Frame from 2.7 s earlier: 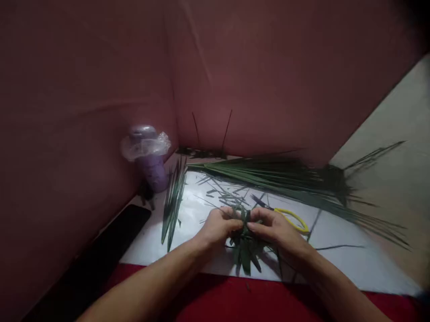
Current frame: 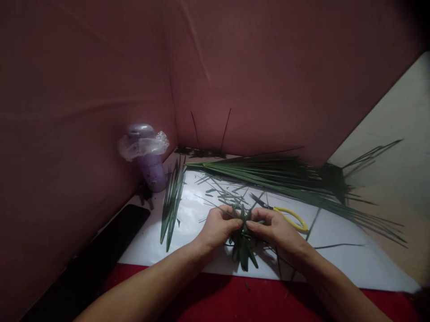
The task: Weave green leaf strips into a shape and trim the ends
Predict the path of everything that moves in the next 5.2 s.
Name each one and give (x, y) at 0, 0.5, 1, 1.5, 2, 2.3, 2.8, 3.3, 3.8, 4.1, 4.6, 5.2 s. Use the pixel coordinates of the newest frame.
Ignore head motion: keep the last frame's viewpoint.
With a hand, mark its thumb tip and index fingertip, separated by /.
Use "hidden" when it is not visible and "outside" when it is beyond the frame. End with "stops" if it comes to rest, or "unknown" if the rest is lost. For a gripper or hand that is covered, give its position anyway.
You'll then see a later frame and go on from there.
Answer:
right hand: (246, 222)/(253, 226) (247, 223)/(252, 225) (246, 225)/(250, 225) (247, 215)/(248, 219) (248, 218)/(252, 222) (249, 219)/(251, 220) (248, 220)/(250, 219) (246, 220)/(249, 223) (245, 218)/(253, 223) (245, 219)/(253, 223) (247, 219)/(251, 212) (247, 219)/(249, 211)

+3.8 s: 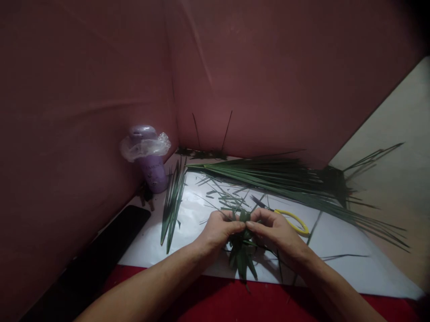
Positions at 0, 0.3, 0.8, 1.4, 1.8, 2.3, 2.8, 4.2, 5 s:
left hand: (249, 225)/(246, 226) (248, 222)/(247, 224) (248, 224)/(242, 224) (248, 226)/(241, 224) (249, 228)/(243, 225) (247, 228)/(242, 223) (245, 223)/(240, 221) (253, 230)/(250, 229) (254, 233)/(248, 232)
right hand: (247, 220)/(254, 225) (246, 222)/(254, 226) (249, 222)/(252, 215) (248, 222)/(250, 214) (247, 222)/(248, 216) (246, 223)/(249, 223) (249, 219)/(252, 222) (249, 226)/(248, 225) (250, 229)/(254, 229)

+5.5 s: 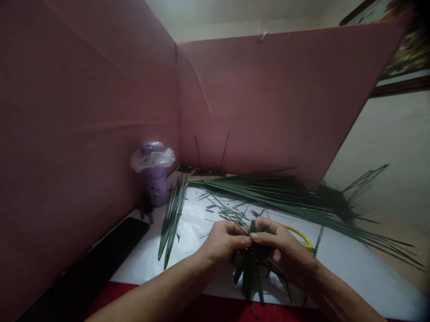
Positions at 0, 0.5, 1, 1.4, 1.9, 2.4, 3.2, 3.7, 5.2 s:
left hand: (254, 241)/(248, 240) (252, 242)/(250, 238) (247, 239)/(247, 236) (250, 233)/(243, 231) (249, 236)/(246, 238) (251, 237)/(246, 237) (248, 232)/(242, 233) (248, 233)/(240, 233) (250, 240)/(244, 238)
right hand: (252, 235)/(257, 234) (249, 232)/(256, 233) (251, 227)/(251, 231) (250, 231)/(253, 233) (249, 232)/(253, 233) (248, 226)/(249, 230) (245, 238)/(253, 240) (245, 239)/(251, 238) (248, 235)/(252, 235)

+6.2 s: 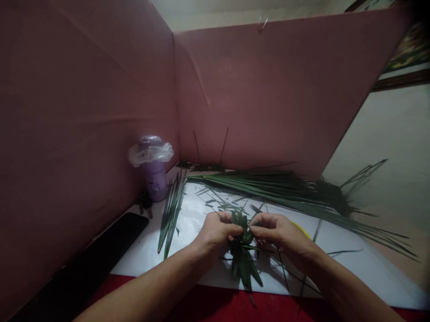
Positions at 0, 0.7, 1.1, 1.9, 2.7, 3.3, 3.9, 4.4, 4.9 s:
woven green leaf ornament: (243, 246) (243, 248) (246, 248) (247, 250) (247, 250) (248, 247) (243, 236) (243, 239) (241, 234)
left hand: (246, 230)/(240, 228) (249, 232)/(240, 229) (245, 219)/(239, 229) (247, 222)/(237, 228) (245, 224)/(241, 226) (250, 239)/(246, 236) (242, 225)/(235, 224) (245, 229)/(238, 228) (241, 222)/(234, 223)
right hand: (250, 228)/(253, 231) (248, 230)/(250, 226) (250, 226)/(252, 225) (249, 227)/(256, 228) (248, 224)/(258, 229) (251, 217)/(254, 224) (250, 223)/(258, 232) (249, 223)/(253, 227) (251, 213)/(252, 222)

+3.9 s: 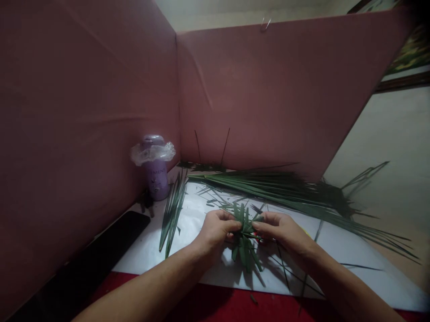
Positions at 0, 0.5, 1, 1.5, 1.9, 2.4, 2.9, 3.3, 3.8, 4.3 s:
woven green leaf ornament: (245, 235) (244, 238) (242, 233) (242, 232) (243, 231) (248, 215) (247, 213) stops
left hand: (244, 224)/(236, 223) (246, 228)/(240, 228) (243, 221)/(235, 223) (242, 219)/(236, 222) (242, 218)/(235, 222) (246, 215)/(240, 216) (242, 217)/(239, 221) (240, 213)/(237, 221) (244, 222)/(240, 220) (239, 219)/(242, 219)
right hand: (252, 223)/(260, 231) (250, 223)/(254, 227) (253, 212)/(254, 221) (250, 219)/(258, 229) (250, 222)/(257, 233) (255, 215)/(262, 227) (252, 221)/(257, 230) stops

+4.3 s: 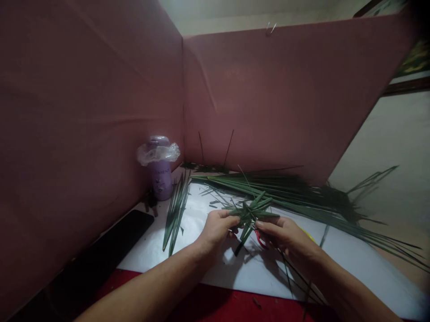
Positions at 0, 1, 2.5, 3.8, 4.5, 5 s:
woven green leaf ornament: (251, 212) (250, 211) (237, 199) (261, 258) (264, 248) (264, 248)
left hand: (243, 221)/(245, 221) (242, 217)/(239, 219) (234, 207)/(232, 204) (250, 243)/(251, 245) (253, 238)/(253, 233) (253, 234)/(252, 233)
right hand: (254, 222)/(261, 233) (255, 221)/(263, 232) (291, 193)/(279, 202) (266, 222)/(268, 239) (259, 236)/(261, 239) (258, 235)/(262, 238)

